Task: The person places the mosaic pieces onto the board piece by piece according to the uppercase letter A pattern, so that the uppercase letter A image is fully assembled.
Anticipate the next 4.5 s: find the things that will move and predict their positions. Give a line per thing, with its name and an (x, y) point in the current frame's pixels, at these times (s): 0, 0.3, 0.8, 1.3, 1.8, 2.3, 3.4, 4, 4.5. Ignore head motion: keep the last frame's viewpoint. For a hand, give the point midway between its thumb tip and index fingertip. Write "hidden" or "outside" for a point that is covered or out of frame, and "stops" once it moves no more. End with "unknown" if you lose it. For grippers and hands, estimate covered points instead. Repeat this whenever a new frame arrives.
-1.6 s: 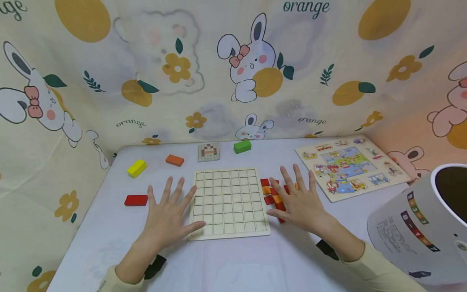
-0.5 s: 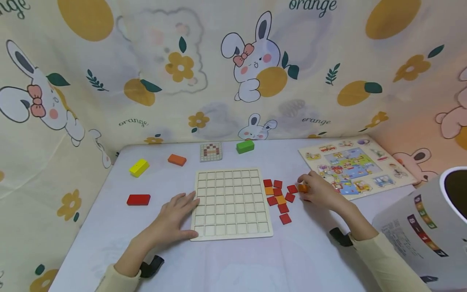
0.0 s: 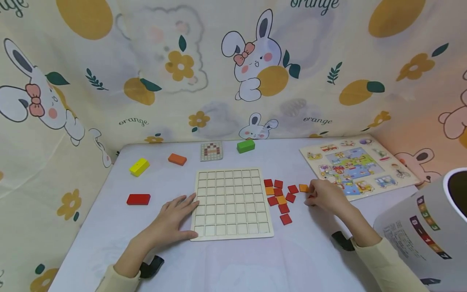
red square mosaic tile: hidden (298, 190) (239, 171) (228, 173) stops
red square mosaic tile: (293, 189) (293, 189) (293, 189) (293, 189) (293, 189) (293, 189) (274, 174) (217, 179) (219, 181)
right hand: (310, 199) (299, 192) (244, 171) (232, 172) (233, 172) (272, 173) (275, 173) (222, 177) (223, 180)

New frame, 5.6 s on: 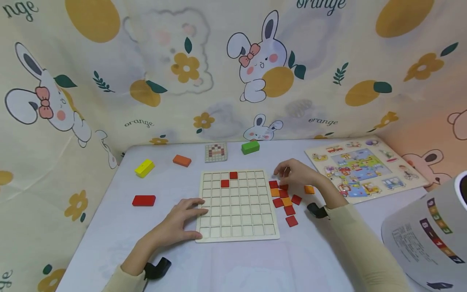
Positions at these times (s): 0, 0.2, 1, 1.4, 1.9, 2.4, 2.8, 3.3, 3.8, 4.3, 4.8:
red square mosaic tile: (284, 187) (283, 185) (281, 179) (244, 179) stops
red square mosaic tile: (296, 200) (296, 200) (296, 200) (296, 200) (296, 200) (296, 200) (296, 200) (295, 199) (291, 195) (221, 187) (215, 192)
right hand: (279, 179) (285, 185) (280, 181) (248, 177) (246, 180) (246, 181) (266, 182) (296, 198) (292, 193) (225, 185) (218, 191)

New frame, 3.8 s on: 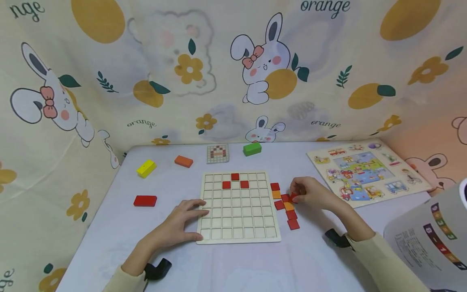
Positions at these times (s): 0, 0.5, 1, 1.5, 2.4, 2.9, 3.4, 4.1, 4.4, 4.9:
red square mosaic tile: (293, 197) (222, 189) (217, 193) stops
red square mosaic tile: (293, 225) hidden hidden hidden (294, 224) (293, 224) (290, 220) (220, 199) (217, 201) (217, 203)
right hand: (294, 196) (227, 187) (220, 192) (234, 182) (296, 225) (296, 226) (291, 221) (226, 197) (222, 199) (224, 206)

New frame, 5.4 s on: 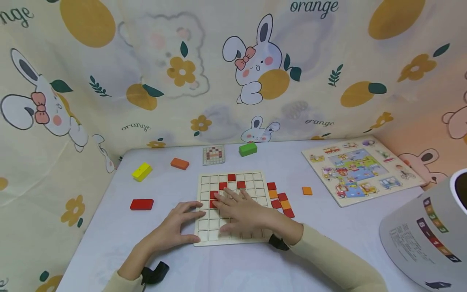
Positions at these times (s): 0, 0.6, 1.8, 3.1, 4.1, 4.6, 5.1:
red square mosaic tile: (282, 196) (282, 196) (222, 204) (212, 212) stops
right hand: (222, 215) (286, 197) (228, 201) (220, 227) (291, 214) (294, 216) (285, 207)

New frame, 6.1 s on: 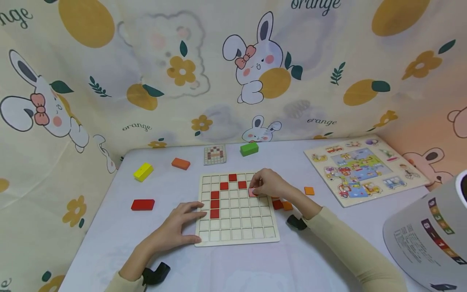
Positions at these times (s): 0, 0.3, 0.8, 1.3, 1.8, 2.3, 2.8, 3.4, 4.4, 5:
red square mosaic tile: (277, 204) (277, 204) (277, 205) (277, 206) (276, 203) (253, 199) stops
red square mosaic tile: (273, 186) (273, 186) (273, 186) (273, 186) (273, 186) hidden hidden (272, 186) (273, 186) (266, 193)
right hand: (256, 191) (260, 191) (280, 203) (281, 206) (277, 203) (255, 198) (256, 200) (273, 183) (277, 186) (270, 190)

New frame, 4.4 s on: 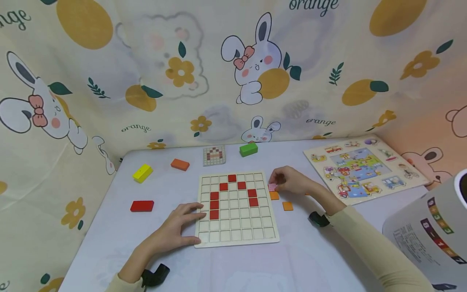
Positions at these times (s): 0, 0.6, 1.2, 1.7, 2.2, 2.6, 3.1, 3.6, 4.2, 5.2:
red square mosaic tile: (272, 187) (265, 193) (255, 211) stops
orange square mosaic tile: (309, 191) (309, 191) (309, 191) (309, 191) (308, 191) (308, 191) (308, 189) (307, 191) (261, 187) (223, 205)
right hand: (276, 186) (269, 190) (259, 209) (258, 211) (283, 187) (308, 187) (311, 190) (311, 191) (265, 185) (228, 202)

